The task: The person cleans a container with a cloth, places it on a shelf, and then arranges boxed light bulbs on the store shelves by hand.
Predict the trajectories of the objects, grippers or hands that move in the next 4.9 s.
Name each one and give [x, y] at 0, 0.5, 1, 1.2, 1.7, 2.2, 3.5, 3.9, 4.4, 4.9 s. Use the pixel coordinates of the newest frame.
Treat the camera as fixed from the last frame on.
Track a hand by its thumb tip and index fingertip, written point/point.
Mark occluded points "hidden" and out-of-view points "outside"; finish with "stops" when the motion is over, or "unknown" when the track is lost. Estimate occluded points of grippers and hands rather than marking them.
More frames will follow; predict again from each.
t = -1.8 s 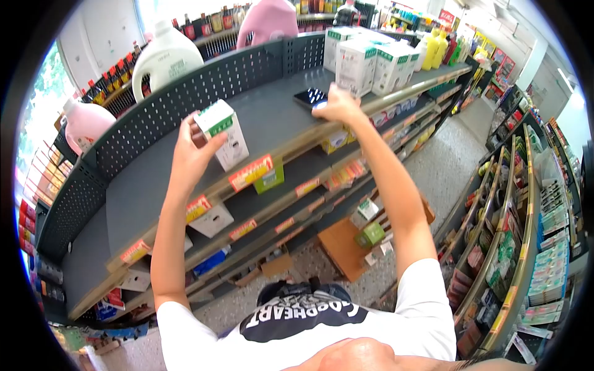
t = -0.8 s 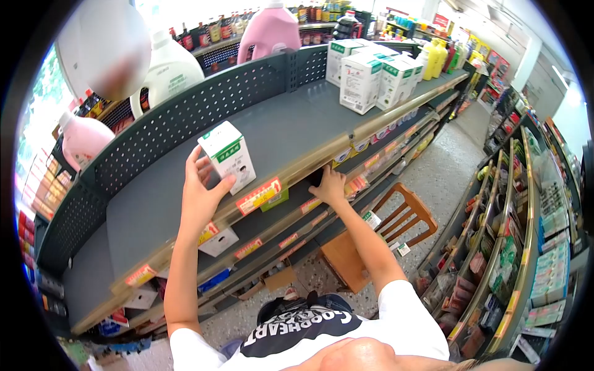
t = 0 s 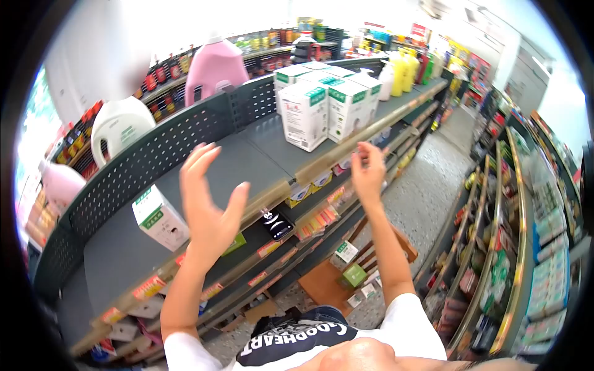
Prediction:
white and green box with bulb picture: [304, 116] [305, 112] [281, 107] [254, 113] [224, 122] [222, 126] stops
white and green bulb box with portrait: [346, 110] [346, 110] [346, 110] [346, 110] [346, 110] [346, 110] [342, 106] [311, 110] [211, 143] [173, 152]
left hand: [237, 185]/[217, 150] [318, 136]/[276, 110] [288, 126]/[258, 103] [258, 132]/[238, 111] [219, 136]/[204, 124] [222, 142]/[208, 134] [354, 134]/[326, 109] [322, 153]/[286, 121] [222, 175]/[185, 158] [188, 170]/[156, 170]
right hand: [356, 156]/[360, 144] [325, 133]/[334, 111] [303, 132]/[314, 104] [270, 133]/[269, 117] [240, 141]/[242, 131] [237, 142]/[244, 130] [351, 135]/[355, 116] [321, 141]/[335, 119] [225, 169]/[230, 143] [189, 168]/[190, 153]

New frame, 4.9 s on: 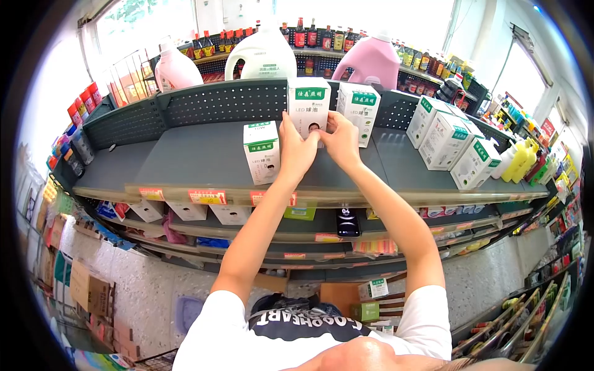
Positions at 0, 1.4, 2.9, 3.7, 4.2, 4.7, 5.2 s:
small white and green bulb box: [262, 152] [262, 152] [129, 160] stops
white and green bulb box with portrait: [475, 164] [475, 164] [475, 164] [475, 164] [477, 166] [474, 153] [310, 110]
left hand: [313, 131]/[283, 113] [278, 145]/[257, 108] [133, 160]/[124, 154] [320, 127]/[328, 104] [455, 199]/[467, 180] [452, 197]/[452, 156] [305, 165]/[283, 112]
right hand: [315, 129]/[323, 118] [320, 132]/[331, 124] [380, 155]/[380, 148] [471, 175]/[495, 177] [468, 179]/[494, 175] [457, 173]/[489, 165] [304, 154]/[339, 115]

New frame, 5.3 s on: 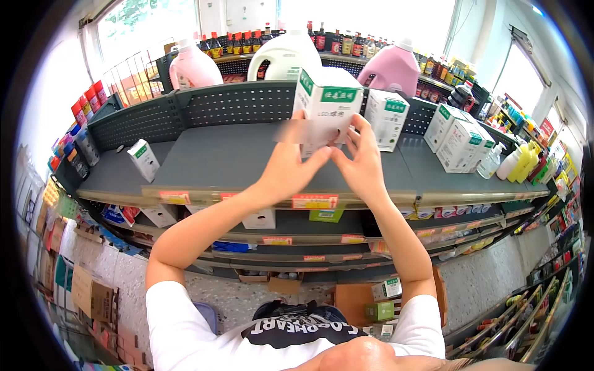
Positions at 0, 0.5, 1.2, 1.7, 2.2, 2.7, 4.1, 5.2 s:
white and green bulb box with portrait: [327, 110] [284, 108] [292, 108] stops
white and teal bulb box: [460, 147] [460, 147] [460, 147] [460, 147] [460, 147] [460, 147] [368, 111] [243, 110]
left hand: [325, 152]/[309, 110] [272, 128]/[272, 104] [281, 128]/[282, 106] [282, 129]/[281, 106] [334, 115]/[335, 82] [455, 162]/[442, 136] [351, 156]/[340, 107] [225, 138]/[234, 106]
right hand: [332, 149]/[352, 115] [304, 134]/[299, 108] [308, 132]/[308, 107] [314, 134]/[317, 111] [437, 154]/[444, 136] [474, 177]/[484, 165] [377, 149]/[392, 117] [256, 123]/[258, 109]

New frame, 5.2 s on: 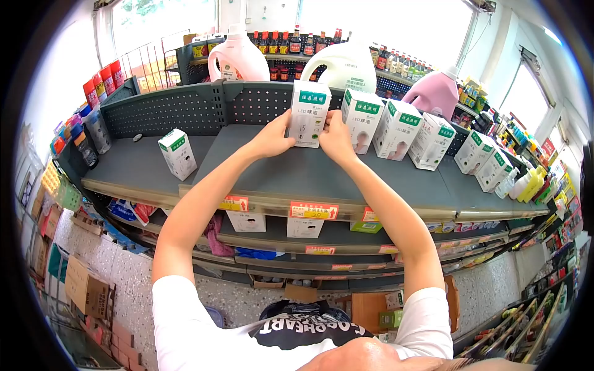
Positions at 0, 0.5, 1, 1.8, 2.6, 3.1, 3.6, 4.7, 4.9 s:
white and green bulb box with portrait: [494, 171] [494, 171] [494, 171] [494, 171] [494, 171] [494, 171] [499, 170] [273, 114] [258, 116]
left hand: [288, 141]/[299, 108] [292, 145]/[296, 106] [291, 147]/[300, 107] [284, 123]/[286, 91] [465, 182]/[477, 166] [489, 191]/[489, 171] [500, 193]/[494, 167] [255, 126]/[253, 103] [243, 126]/[244, 108]
right hand: [323, 130]/[326, 116] [327, 129]/[327, 116] [328, 130]/[328, 117] [362, 135]/[361, 114] [489, 185]/[500, 178] [510, 182]/[506, 179] [510, 184]/[506, 176] [299, 115]/[294, 109] [278, 113]/[277, 109]

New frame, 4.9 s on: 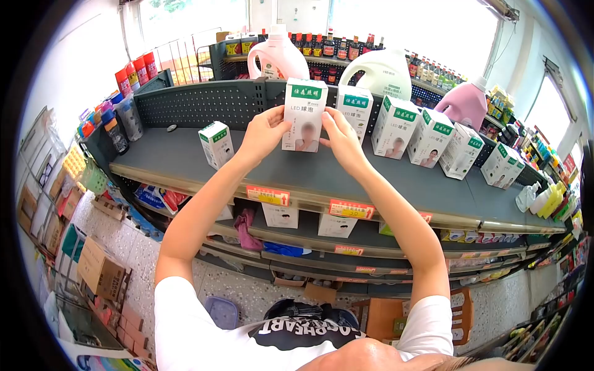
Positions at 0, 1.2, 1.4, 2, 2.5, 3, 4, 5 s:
white and green bulb box marked 15: [500, 165] [500, 165] [500, 165] [500, 165] [500, 165] [501, 165] [505, 169] [354, 141]
left hand: [290, 123]/[291, 107] [288, 123]/[290, 105] [289, 125]/[292, 107] [323, 109]/[321, 83] [489, 183]/[495, 162] [500, 181]/[492, 159] [500, 194]/[500, 165] [341, 171]/[335, 145]
right hand: [326, 114]/[322, 110] [315, 131]/[313, 108] [309, 128]/[312, 109] [381, 137]/[375, 115] [505, 181]/[509, 171] [514, 184]/[519, 179] [510, 194]/[515, 178] [376, 179]/[377, 150]

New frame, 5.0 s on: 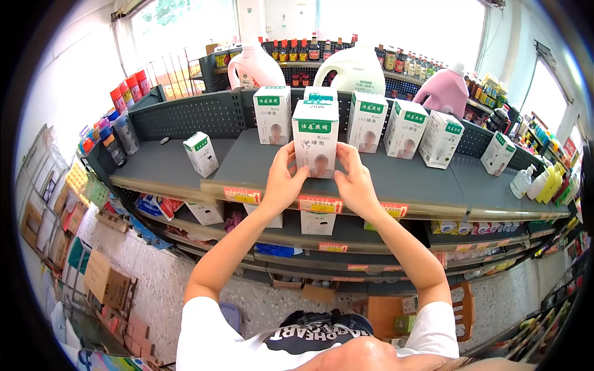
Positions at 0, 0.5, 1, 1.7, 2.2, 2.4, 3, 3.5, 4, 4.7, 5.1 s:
white and green bulb box with portrait: [498, 154] [498, 154] [498, 154] [501, 154] [505, 157] [503, 158] [402, 145] [369, 153] [367, 159] stops
left hand: [305, 168]/[298, 143] [299, 169]/[288, 140] [420, 153]/[422, 114] [500, 174]/[493, 152] [503, 181]/[501, 160] [500, 189]/[496, 157] [400, 187]/[384, 149] [358, 190]/[343, 160] [349, 202]/[344, 177] [391, 289]/[395, 281] [417, 311]/[420, 305]
right hand: [338, 172]/[336, 144] [342, 174]/[342, 148] [463, 165]/[471, 148] [503, 169]/[510, 160] [508, 170]/[511, 163] [505, 177]/[511, 163] [415, 173]/[421, 148] [381, 183]/[389, 158] [399, 195]/[408, 173] [448, 322]/[455, 314] [440, 339]/[444, 335]

